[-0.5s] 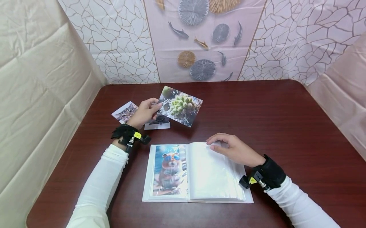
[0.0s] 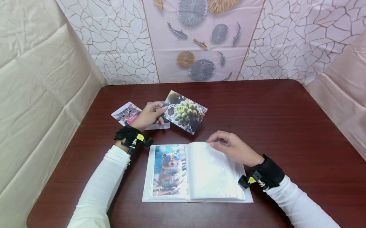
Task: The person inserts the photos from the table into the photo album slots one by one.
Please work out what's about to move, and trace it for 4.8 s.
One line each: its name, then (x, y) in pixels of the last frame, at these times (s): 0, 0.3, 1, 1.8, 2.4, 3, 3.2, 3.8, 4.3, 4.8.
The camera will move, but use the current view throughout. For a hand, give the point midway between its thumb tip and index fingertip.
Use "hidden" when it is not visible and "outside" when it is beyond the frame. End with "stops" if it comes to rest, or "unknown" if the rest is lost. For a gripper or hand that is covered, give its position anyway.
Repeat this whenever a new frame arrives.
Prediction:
green cactus photo: (184, 112) (187, 114) (185, 115) (190, 118) (194, 119) (197, 120) (199, 120) (202, 120) stops
left hand: (170, 110) (172, 110) (173, 109) (179, 106) (185, 105) (188, 106) (191, 109) (194, 112) stops
right hand: (212, 144) (213, 142) (214, 144) (215, 139) (215, 139) (217, 137) (217, 138) (218, 138) stops

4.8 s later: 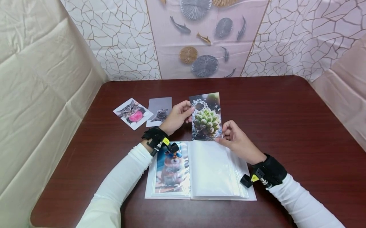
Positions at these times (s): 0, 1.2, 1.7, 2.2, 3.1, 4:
green cactus photo: (206, 117) (205, 120) (205, 121) (205, 123) (206, 127) (206, 130)
right hand: (224, 135) (221, 126) stops

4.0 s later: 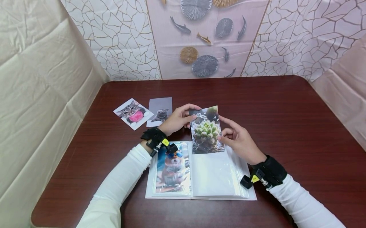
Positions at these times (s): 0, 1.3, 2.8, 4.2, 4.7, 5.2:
green cactus photo: (206, 130) (207, 135) (208, 146) (209, 155) (209, 157) (210, 160)
left hand: (202, 112) (202, 115) (204, 123) (206, 130) stops
right hand: (222, 127) (222, 127) (221, 128) (222, 132) (222, 133) (222, 135)

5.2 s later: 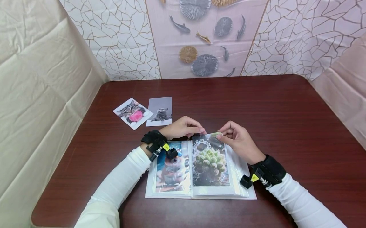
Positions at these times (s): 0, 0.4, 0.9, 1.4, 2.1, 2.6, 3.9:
green cactus photo: (209, 160) (210, 161) (210, 166) (211, 165) (206, 162) (197, 160) hidden
left hand: (208, 131) (208, 132) (208, 135) (211, 133) (208, 135) (197, 134) (174, 132)

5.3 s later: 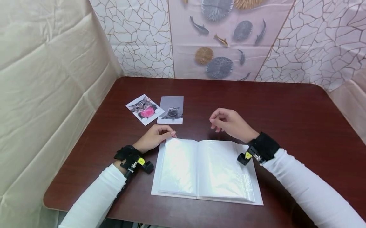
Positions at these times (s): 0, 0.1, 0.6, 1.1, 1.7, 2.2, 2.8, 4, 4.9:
gray cat photo: (170, 110) (170, 110) (170, 110) (170, 110) (170, 110) (173, 111) (174, 111) (182, 107) (187, 109)
right hand: (214, 122) (212, 119) (197, 110) (186, 104) (180, 102) (183, 103) (187, 103) (195, 99) (201, 103)

